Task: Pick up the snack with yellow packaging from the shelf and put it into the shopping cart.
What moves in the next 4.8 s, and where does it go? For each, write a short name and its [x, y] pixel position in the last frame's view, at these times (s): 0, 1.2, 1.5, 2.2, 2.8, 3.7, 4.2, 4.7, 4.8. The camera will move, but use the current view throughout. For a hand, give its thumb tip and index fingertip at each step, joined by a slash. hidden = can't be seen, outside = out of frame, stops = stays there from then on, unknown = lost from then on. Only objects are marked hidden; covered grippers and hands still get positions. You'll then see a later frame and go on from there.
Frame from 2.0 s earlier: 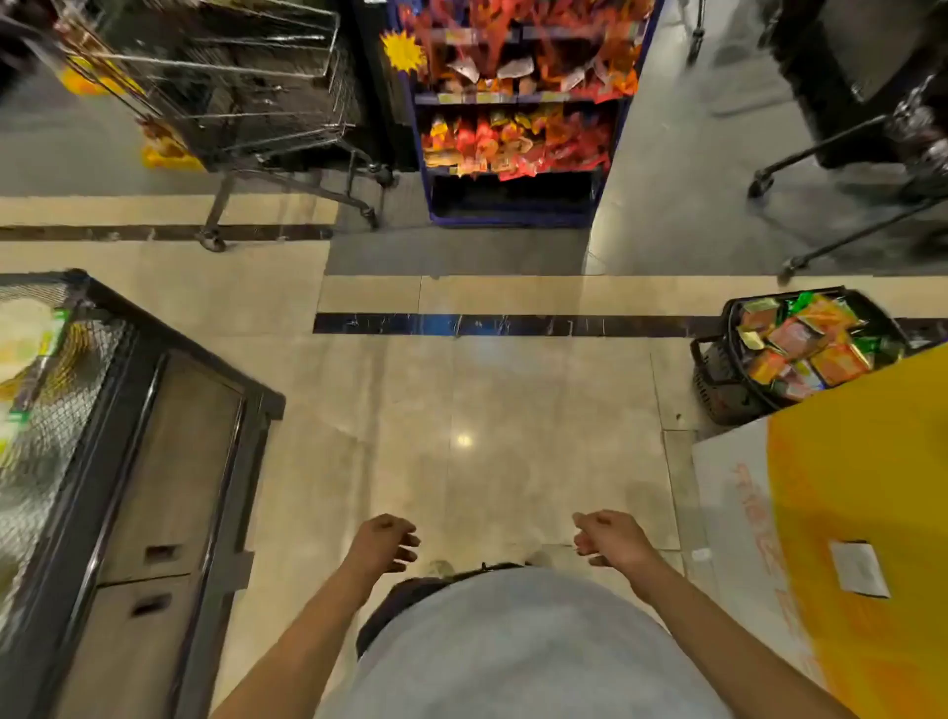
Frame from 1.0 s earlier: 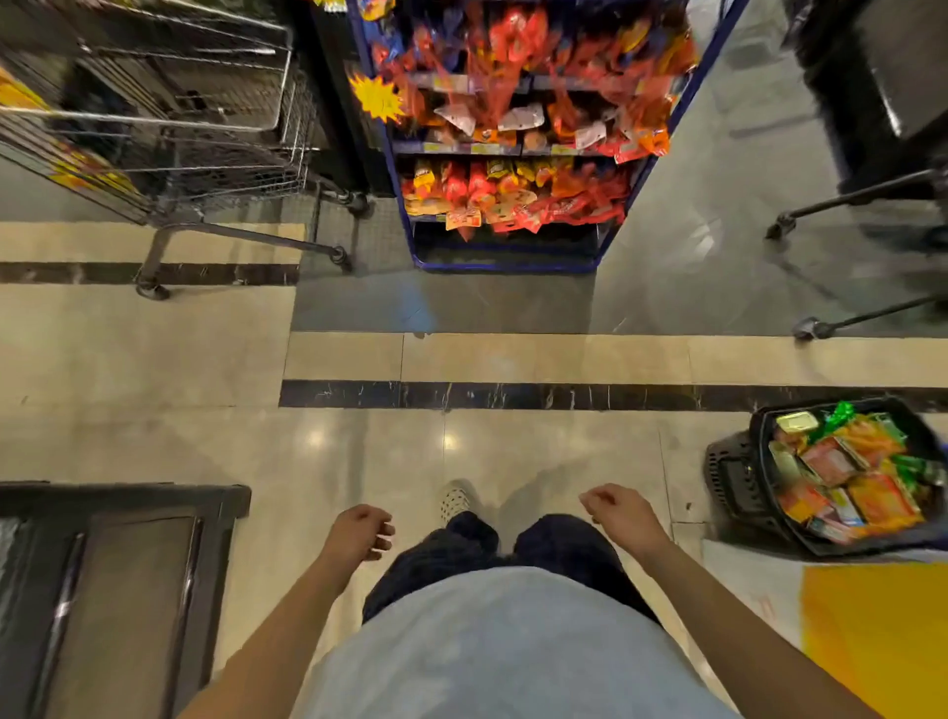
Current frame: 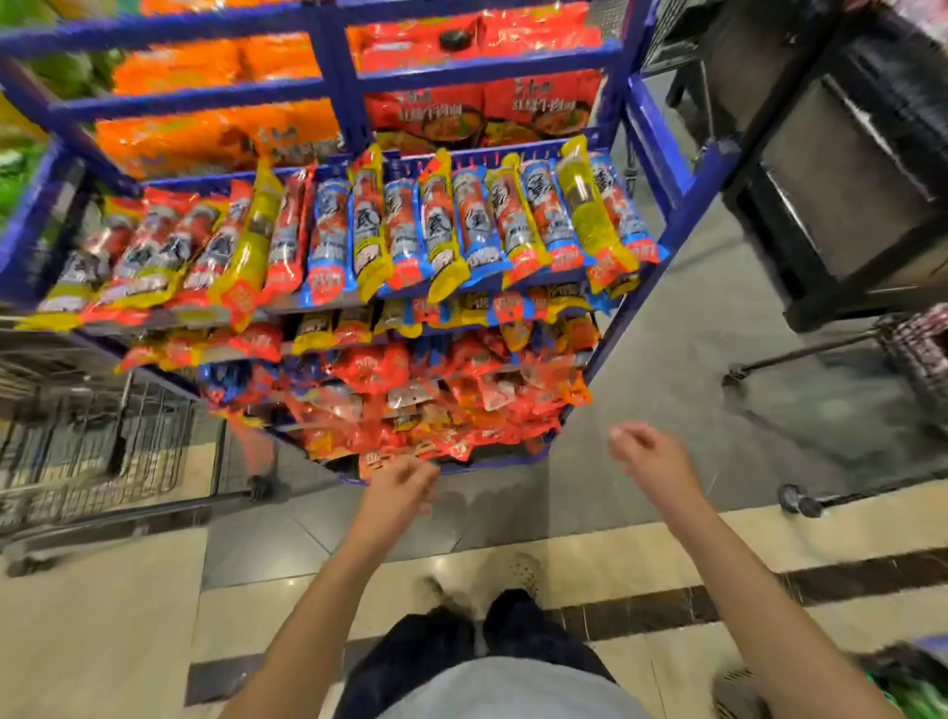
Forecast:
yellow-wrapped sausage snack: [514, 219] [520, 201] [518, 181] outside outside outside outside [34, 419] [38, 419]
yellow-wrapped sausage snack: [591, 215] [588, 207] [621, 174] [43, 321] outside outside outside [12, 409] [22, 410]
left hand: [430, 469]/[438, 479] [567, 200]/[533, 227] [551, 137]/[522, 182] outside outside outside outside [19, 432]/[20, 429] [23, 433]/[24, 431]
right hand: [609, 426]/[610, 435] [596, 222]/[618, 235] [645, 169]/[648, 206] [44, 347]/[25, 354] outside outside outside [33, 430]/[34, 428] [38, 431]/[51, 429]

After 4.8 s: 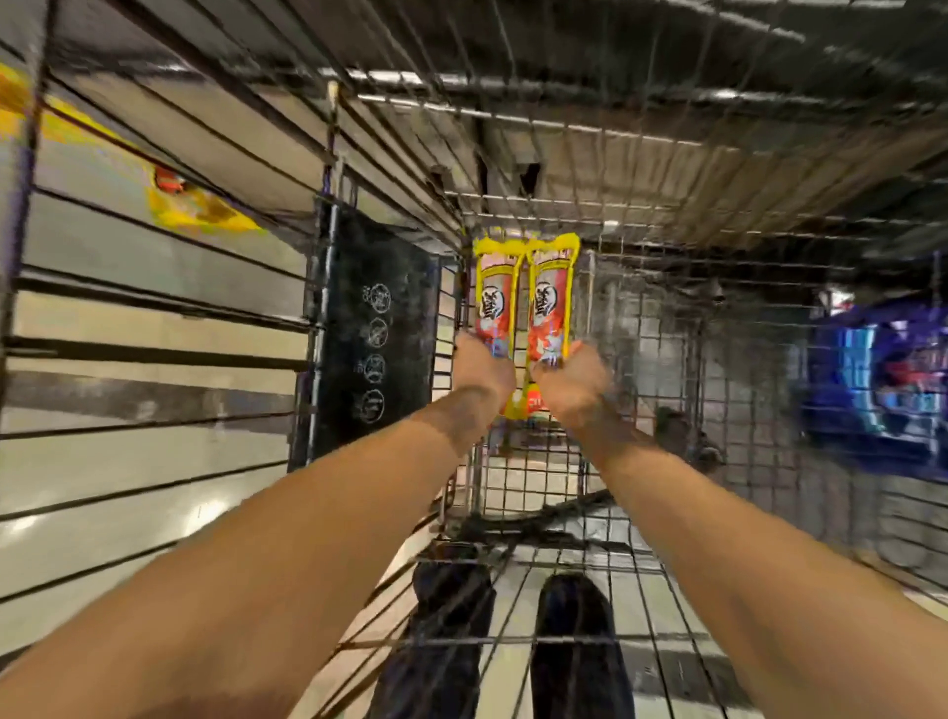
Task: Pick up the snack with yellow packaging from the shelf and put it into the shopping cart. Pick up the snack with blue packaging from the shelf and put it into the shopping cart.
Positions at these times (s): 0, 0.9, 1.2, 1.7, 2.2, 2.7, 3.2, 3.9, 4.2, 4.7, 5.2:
left hand: [498, 356]/[482, 344] [522, 349]/[507, 316] [608, 372]/[627, 399] outside unknown
right hand: [535, 359]/[554, 358] [609, 387]/[618, 382] [905, 497]/[864, 474] unknown

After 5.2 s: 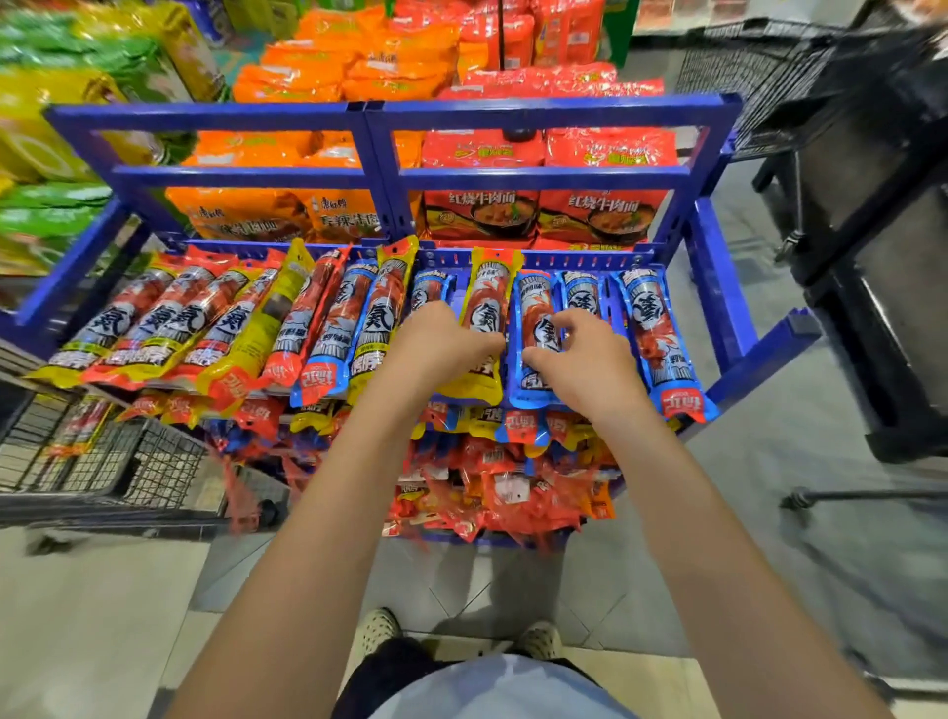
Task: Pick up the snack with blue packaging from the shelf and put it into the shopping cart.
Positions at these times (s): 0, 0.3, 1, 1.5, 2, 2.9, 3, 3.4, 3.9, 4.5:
yellow-wrapped sausage snack: [483, 323] [423, 276] outside outside outside [51, 401] [73, 412] [100, 414] [108, 414] [86, 412]
blue-wrapped sausage snack: [535, 335] [521, 266] outside outside outside [78, 401] [91, 410] [126, 414] [132, 417] [121, 420]
left hand: [501, 339]/[457, 341] [434, 288]/[404, 300] outside outside outside [32, 410]/[35, 417] [52, 428]/[54, 428] [96, 425]/[89, 431] [102, 426]/[98, 427] [68, 429]/[74, 429]
right hand: [526, 343]/[552, 311] [518, 294]/[545, 256] outside outside outside [62, 414]/[88, 412] [80, 416]/[102, 422] [119, 426]/[132, 428] [118, 436]/[137, 432] [115, 434]/[128, 432]

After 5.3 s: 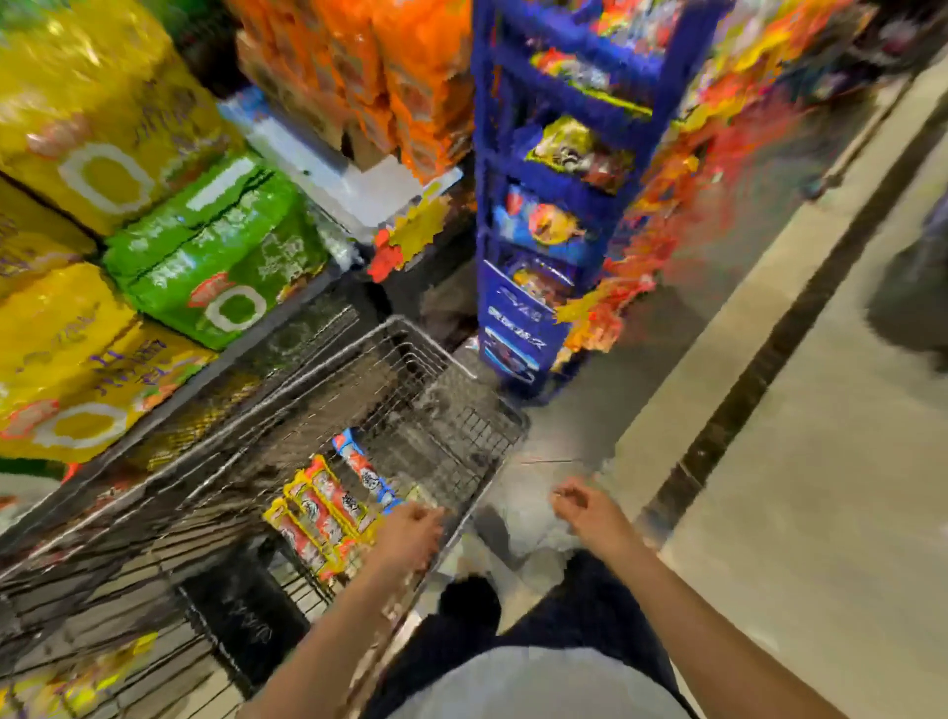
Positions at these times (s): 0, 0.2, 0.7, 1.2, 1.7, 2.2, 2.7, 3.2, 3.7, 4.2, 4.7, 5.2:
blue-wrapped sausage snack: hidden hidden outside outside outside outside outside outside outside outside [776, 487] [477, 585]
blue-wrapped sausage snack: hidden hidden outside outside outside outside outside outside outside [869, 225] [721, 381] [488, 468]
left hand: [439, 516]/[443, 534] [550, 508]/[542, 528] [791, 449]/[811, 465] [799, 359]/[805, 369] [917, 180]/[928, 183] outside outside outside outside outside [811, 487]/[799, 499] [500, 593]/[503, 604]
right hand: [552, 505]/[550, 502] [684, 550]/[681, 551] outside outside outside outside outside outside outside outside/[915, 199] [766, 372]/[741, 366] [508, 468]/[509, 459]

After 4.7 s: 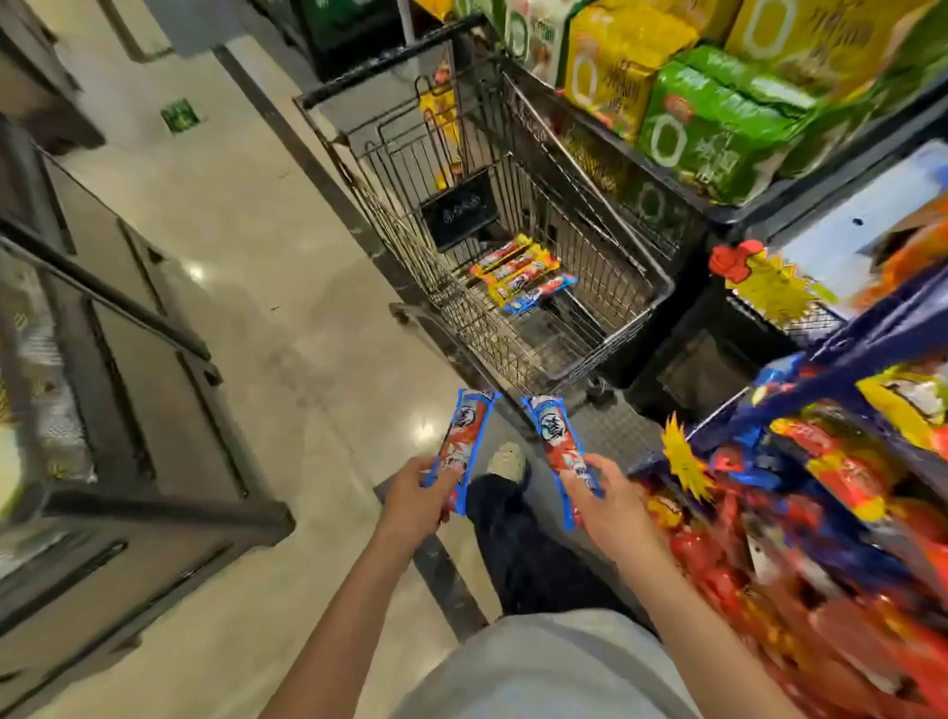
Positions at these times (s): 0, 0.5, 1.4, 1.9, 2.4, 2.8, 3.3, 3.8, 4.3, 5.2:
blue-wrapped sausage snack: [461, 448] [443, 240] [550, 278] [557, 299] [554, 302] [544, 303] stops
blue-wrapped sausage snack: [563, 455] [515, 276] [572, 300] [568, 314] [567, 314] [557, 318] stops
left hand: [455, 464]/[448, 465] [435, 246]/[429, 246] [532, 279]/[525, 284] [540, 304]/[536, 302] [536, 306]/[532, 302] [529, 292]/[530, 294] [491, 250]/[480, 241] [471, 355]/[464, 342] [532, 602]/[524, 584] outside
right hand: [564, 471]/[574, 461] [511, 273]/[518, 279] [556, 292]/[560, 304] [545, 317]/[558, 322] [542, 319]/[552, 322] [546, 296]/[552, 304] [520, 299]/[521, 324] [435, 459]/[423, 464] outside outside

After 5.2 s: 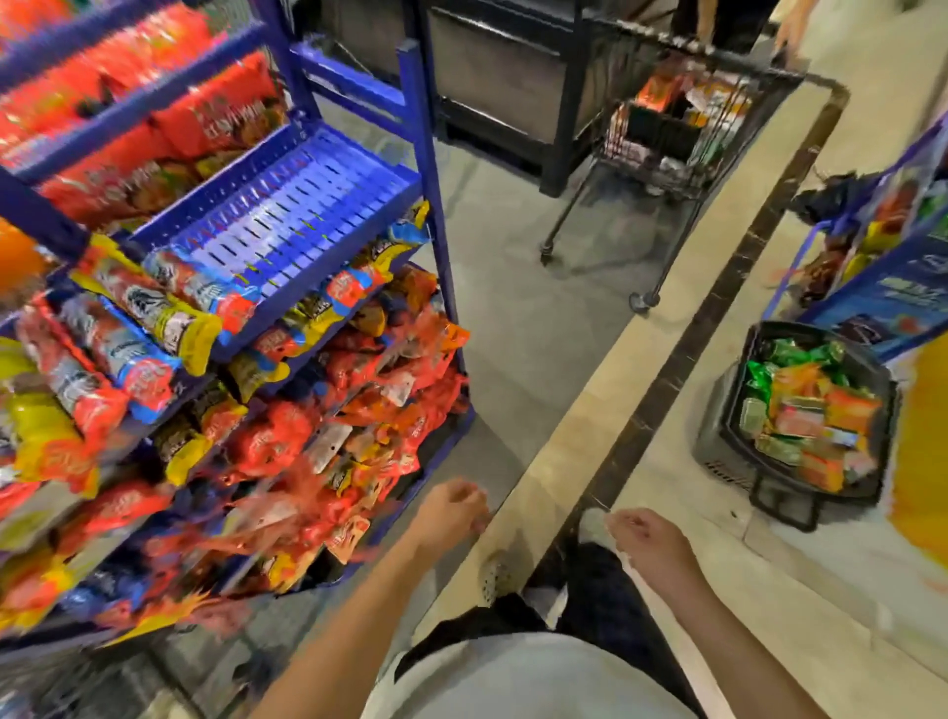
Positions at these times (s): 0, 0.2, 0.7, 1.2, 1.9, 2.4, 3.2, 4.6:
blue-wrapped sausage snack: [350, 286] [350, 286] [350, 286] [350, 286] [337, 285] [354, 267] [359, 295] outside
blue-wrapped sausage snack: [406, 233] [406, 233] [406, 233] [402, 234] [397, 238] [407, 242] [422, 242] outside
left hand: [479, 495]/[483, 507] [461, 465]/[467, 482] [329, 283]/[304, 340] [332, 281]/[309, 310] [342, 271]/[309, 293] [343, 282]/[352, 294] [346, 302]/[357, 304] outside
right hand: [607, 519]/[606, 525] [578, 470]/[577, 477] [440, 242]/[439, 232] [399, 215]/[404, 227] [390, 216]/[399, 233] [404, 234]/[403, 246] [410, 247]/[419, 254] outside

